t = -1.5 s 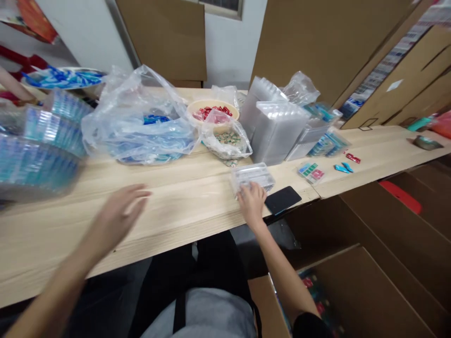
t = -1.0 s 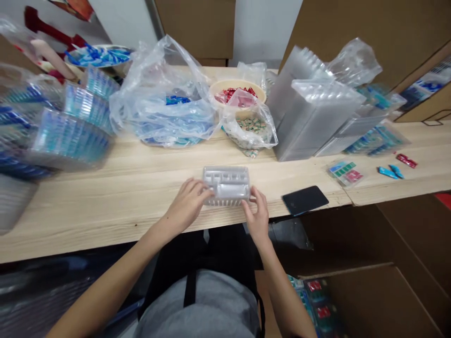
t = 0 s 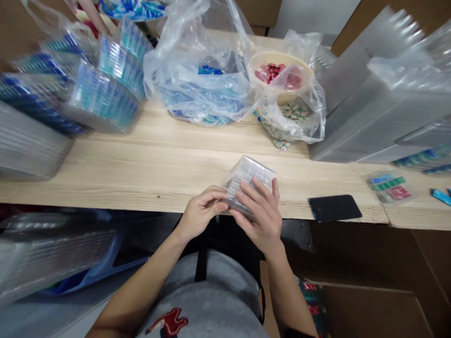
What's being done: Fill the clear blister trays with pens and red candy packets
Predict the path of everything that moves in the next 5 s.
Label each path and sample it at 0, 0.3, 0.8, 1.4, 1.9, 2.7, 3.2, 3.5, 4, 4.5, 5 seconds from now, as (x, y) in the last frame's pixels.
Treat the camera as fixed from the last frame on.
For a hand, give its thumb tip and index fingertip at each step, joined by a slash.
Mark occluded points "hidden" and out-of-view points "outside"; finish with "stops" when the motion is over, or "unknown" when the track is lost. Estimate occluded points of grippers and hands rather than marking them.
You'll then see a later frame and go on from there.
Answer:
thick stack of clear blister trays: (249, 186) (235, 187) (229, 183) (227, 182) (232, 183) stops
clear blister tray: hidden hidden hidden (145, 170) (127, 165) stops
clear blister tray: hidden hidden hidden hidden hidden hidden hidden (182, 171) (158, 133) stops
left hand: (229, 204)/(230, 202) (216, 214)/(218, 211) (209, 210)/(210, 207) (160, 189)/(161, 189) (218, 210)/(222, 208) (192, 200)/(196, 196) (217, 209)/(224, 209) (177, 192)/(183, 185) (178, 146)/(175, 146) (216, 208)/(219, 206) (215, 208)/(219, 206)
right hand: (232, 210)/(231, 195) (221, 216)/(217, 207) (219, 208)/(217, 206) (220, 204)/(220, 202) (220, 208)/(221, 201) (223, 206)/(226, 204) (222, 207)/(219, 202) (226, 204)/(228, 204) (224, 204)/(225, 203) (221, 206)/(224, 200) (220, 205)/(217, 199)

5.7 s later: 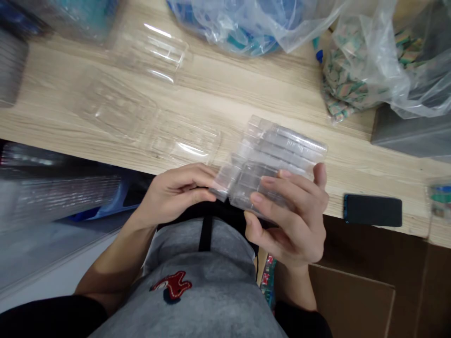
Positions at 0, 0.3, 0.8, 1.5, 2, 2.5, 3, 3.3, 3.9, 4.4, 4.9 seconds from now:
thick stack of clear blister trays: (280, 169) (274, 171) (277, 170) (277, 180) (280, 173) (285, 176) (285, 177) (303, 190) (299, 192) (302, 193) (355, 197)
clear blister tray: (231, 169) (147, 14) (217, 87) stops
left hand: (214, 197)/(220, 191) (146, 85)/(157, 75) (237, 201)/(238, 195) (299, 105)/(311, 102) (245, 206)/(251, 204) (248, 210)/(254, 210) (244, 207)/(249, 206) (267, 217)/(270, 214) (264, 212)/(263, 213) (272, 215)/(272, 218) (228, 181)/(238, 178)
right hand: (252, 207)/(248, 204) (252, 205)/(249, 203) (248, 205)/(252, 199) (257, 207)/(261, 203) (252, 209)/(265, 194) (257, 213)/(271, 194) (256, 213)/(272, 193) (273, 216)/(311, 183) (282, 219)/(310, 189) (285, 222)/(315, 195) (341, 213)/(396, 205)

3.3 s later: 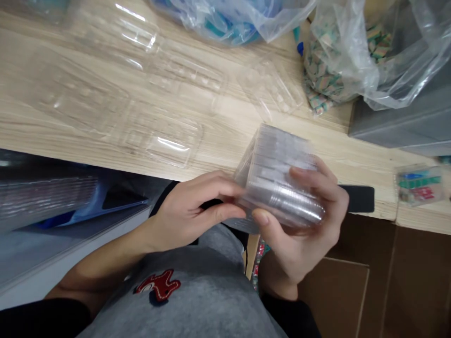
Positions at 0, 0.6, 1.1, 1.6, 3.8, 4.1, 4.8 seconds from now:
thick stack of clear blister trays: (278, 178) (275, 181) (278, 182) (329, 184) (358, 179) (364, 172) (368, 179)
clear blister tray: hidden hidden hidden (216, 126) (258, 149) (258, 149) (250, 158)
plastic bag of blue pens: (222, 17) (222, 17) (222, 17) (222, 17) outside outside outside
left hand: (245, 207)/(248, 205) (242, 202)/(242, 204) (250, 206)/(251, 209) (205, 173)/(215, 169) (238, 15)/(225, 19) (234, 27)/(235, 29) (228, 155)/(223, 141)
right hand: (250, 206)/(285, 170) (258, 208)/(285, 177) (262, 211)/(290, 182) (317, 201)/(364, 190) (326, 183)/(356, 178) (329, 179)/(361, 174) (327, 184)/(376, 175)

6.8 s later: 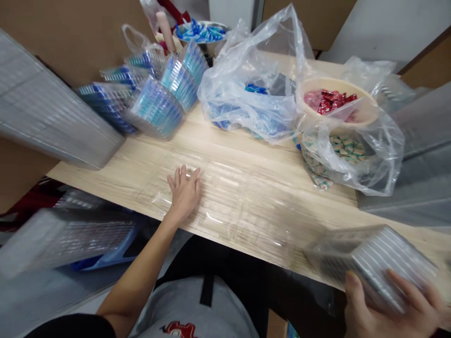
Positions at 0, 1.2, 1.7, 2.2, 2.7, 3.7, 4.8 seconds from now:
thick stack of clear blister trays: (373, 268) (444, 306) (442, 318) (446, 317) (427, 306) (416, 310) (424, 312)
left hand: (195, 180)/(197, 170) (378, 316)/(374, 311) (373, 329)/(366, 320) outside/(399, 337) (355, 275)/(344, 283) (366, 297)/(367, 296) (357, 290)/(350, 284)
right hand: (339, 264)/(381, 267) (357, 313)/(417, 313) (371, 330)/(409, 325) (370, 322)/(450, 337) (392, 315)/outside (377, 316)/(391, 325) (369, 309)/outside

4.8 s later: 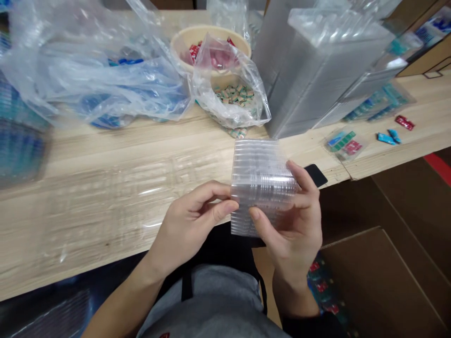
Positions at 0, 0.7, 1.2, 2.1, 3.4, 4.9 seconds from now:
thick stack of clear blister trays: (262, 186) (290, 186) (301, 148) (294, 125) stops
thin stack of clear blister trays: hidden (258, 190) (235, 189) (235, 193) (228, 207) (234, 201)
left hand: (238, 200)/(239, 198) (252, 193)/(247, 193) (224, 189)/(222, 190) (234, 210)/(234, 207) (236, 226)/(234, 229) (210, 235)/(213, 215)
right hand: (251, 206)/(272, 206) (276, 203)/(291, 205) (294, 155)/(299, 160) (242, 216)/(234, 214) (241, 229)/(236, 239) (245, 220)/(244, 227)

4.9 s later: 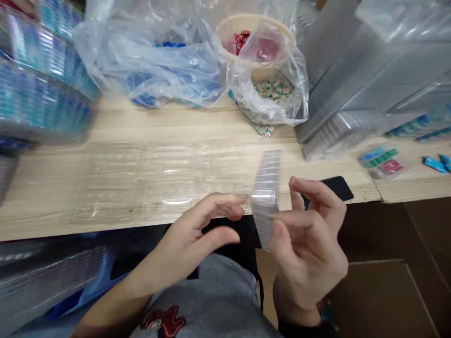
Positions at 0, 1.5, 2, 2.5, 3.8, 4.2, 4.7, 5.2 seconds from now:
thin stack of clear blister trays: (266, 197) (305, 203) (234, 196) (312, 179) (251, 186) (242, 179) (247, 189) (334, 179)
clear blister tray: hidden hidden hidden (193, 152) (162, 122) stops
left hand: (237, 225)/(242, 207) (131, 127)/(130, 131) (238, 204)/(236, 205) (181, 151)/(184, 153) (254, 190)/(254, 192) (239, 190)/(237, 195) (247, 196)/(247, 203) (222, 131)/(228, 131)
right hand: (275, 218)/(274, 225) (326, 200)/(331, 201) (245, 198)/(236, 206) (342, 194)/(336, 194) (268, 187)/(260, 189) (288, 186)/(278, 191) (256, 198)/(247, 198) (379, 200)/(378, 201)

